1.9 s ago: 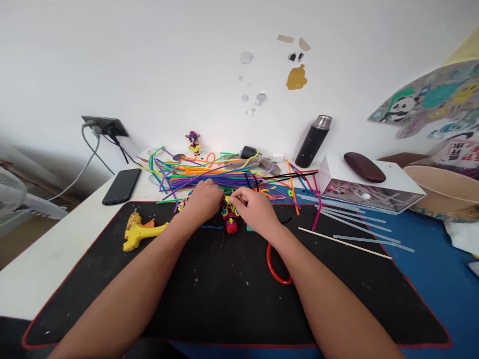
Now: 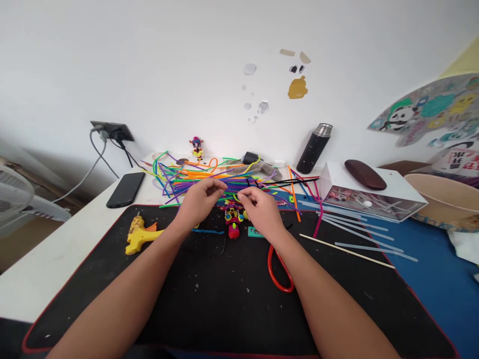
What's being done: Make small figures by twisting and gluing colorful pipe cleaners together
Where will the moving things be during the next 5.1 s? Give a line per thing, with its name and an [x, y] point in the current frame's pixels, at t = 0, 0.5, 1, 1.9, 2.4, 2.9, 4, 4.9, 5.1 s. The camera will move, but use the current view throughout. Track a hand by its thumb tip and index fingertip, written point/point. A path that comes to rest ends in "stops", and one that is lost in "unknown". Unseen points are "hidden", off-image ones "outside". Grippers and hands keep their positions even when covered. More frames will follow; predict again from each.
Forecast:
small yellow pipe cleaner piece: [236, 193] [241, 189] [246, 185] [235, 194] [237, 190] [238, 198] stops
left hand: [226, 191]/[225, 190] [230, 195]/[235, 198] [229, 187]/[235, 191] [229, 199]/[228, 203] [236, 191]/[234, 193] [238, 202]/[237, 201] [237, 194]/[235, 197] stops
right hand: [240, 195]/[238, 199] [249, 185]/[248, 191] [248, 186]/[247, 192] [241, 194]/[239, 199] [240, 194]/[238, 194] [241, 193]/[240, 199] stops

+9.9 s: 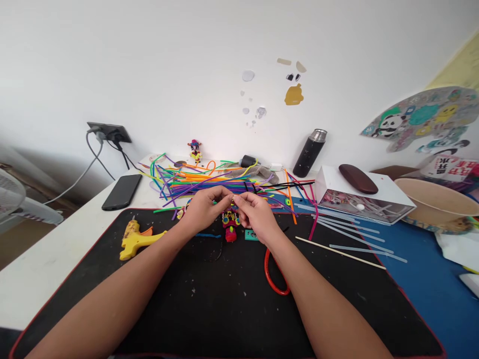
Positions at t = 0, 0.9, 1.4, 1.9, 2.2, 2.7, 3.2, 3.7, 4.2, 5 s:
left hand: [233, 197]/[231, 204] [234, 193]/[227, 203] [235, 199]/[227, 208] [234, 199]/[226, 206] [234, 198]/[225, 205] [236, 199]/[225, 208] [235, 200]/[228, 205] [234, 195]/[232, 193] [238, 201]/[234, 201] [231, 192]/[228, 196]

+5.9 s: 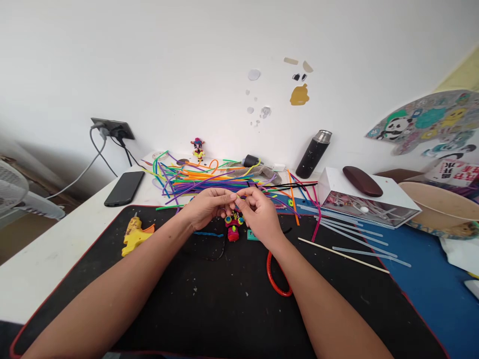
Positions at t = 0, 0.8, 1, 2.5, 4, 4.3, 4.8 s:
small yellow pipe cleaner piece: [237, 197] [233, 197] [234, 198] [235, 198] [233, 195] [230, 194] [227, 188]
left hand: [240, 196]/[235, 204] [236, 196]/[231, 206] [237, 198]/[232, 206] [240, 200]/[232, 207] [237, 195]/[233, 204] [236, 195]/[231, 203] [229, 187]/[223, 195]
right hand: [236, 198]/[237, 199] [234, 199]/[235, 202] [234, 200]/[236, 202] [236, 201]/[236, 203] [234, 197]/[236, 199] [232, 197]/[231, 196] [272, 208]/[270, 208]

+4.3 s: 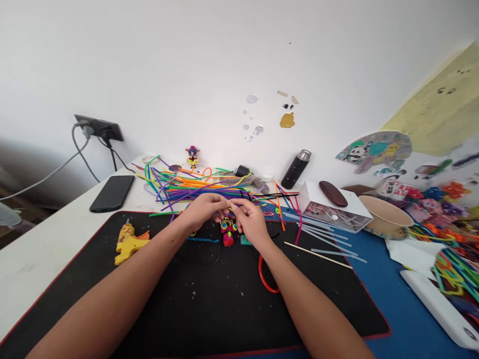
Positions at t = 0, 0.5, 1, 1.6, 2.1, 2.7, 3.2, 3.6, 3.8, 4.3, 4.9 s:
small yellow pipe cleaner piece: [229, 202] [228, 197] [217, 182] [224, 189] [228, 195] [222, 182] [221, 175] [228, 163] [234, 159] [238, 167] [238, 173]
red and yellow scissors: [266, 270] [266, 270] [269, 263] [285, 278] [279, 276] [260, 193] [246, 187] [254, 180] [257, 182] [266, 196] [273, 204]
left hand: [236, 203]/[229, 211] [231, 196]/[223, 203] [220, 183]/[213, 191] [226, 191]/[218, 199] [231, 195]/[222, 204] [226, 181]/[217, 190] [223, 175]/[217, 183] [230, 163]/[224, 171] [235, 159]/[230, 165] [239, 166]/[232, 173] [241, 173]/[232, 179]
right hand: [231, 205]/[229, 204] [266, 215]/[262, 215] [270, 269]/[269, 255] [281, 273]/[283, 269] [275, 279]/[271, 267] [277, 187]/[247, 190] [259, 180]/[235, 188] [269, 179]/[245, 189] [275, 183]/[252, 193] [268, 194]/[248, 200] [277, 196]/[246, 195]

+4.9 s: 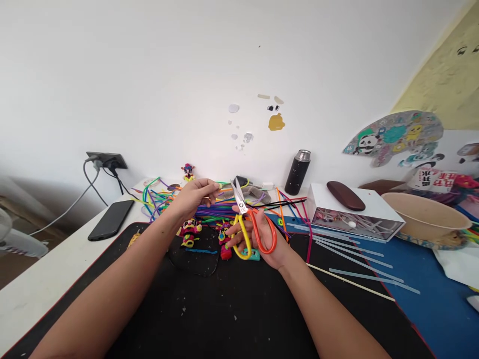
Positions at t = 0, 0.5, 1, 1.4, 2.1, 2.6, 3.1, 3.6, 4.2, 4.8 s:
small yellow pipe cleaner piece: [221, 185] [223, 190] [223, 191] [222, 192] [271, 170] [262, 174] [261, 173] [245, 180] [236, 185] [232, 186]
red and yellow scissors: [248, 220] [245, 228] [243, 231] [244, 232] [278, 208] [270, 212] [270, 213] [258, 220] [251, 224] [250, 228]
teal lighter: [252, 255] [252, 255] [252, 255] [252, 255] [252, 255] [255, 254] [232, 202] [213, 187] [210, 195] [214, 200]
left hand: [223, 186]/[217, 193] [226, 190]/[217, 198] [226, 192]/[217, 201] [225, 193]/[218, 202] [221, 188]/[216, 196] [255, 262]/[252, 251] [238, 203]/[242, 204] [215, 176]/[214, 188] [215, 177]/[217, 194] [221, 185]/[220, 201]
right hand: [261, 208]/[232, 210] [238, 216]/[229, 223] [231, 223]/[231, 234] [230, 227]/[230, 233] [273, 194]/[265, 200] [265, 199]/[257, 204] [265, 198]/[258, 206] [251, 207]/[246, 215] [240, 213]/[243, 226] [236, 218]/[235, 225]

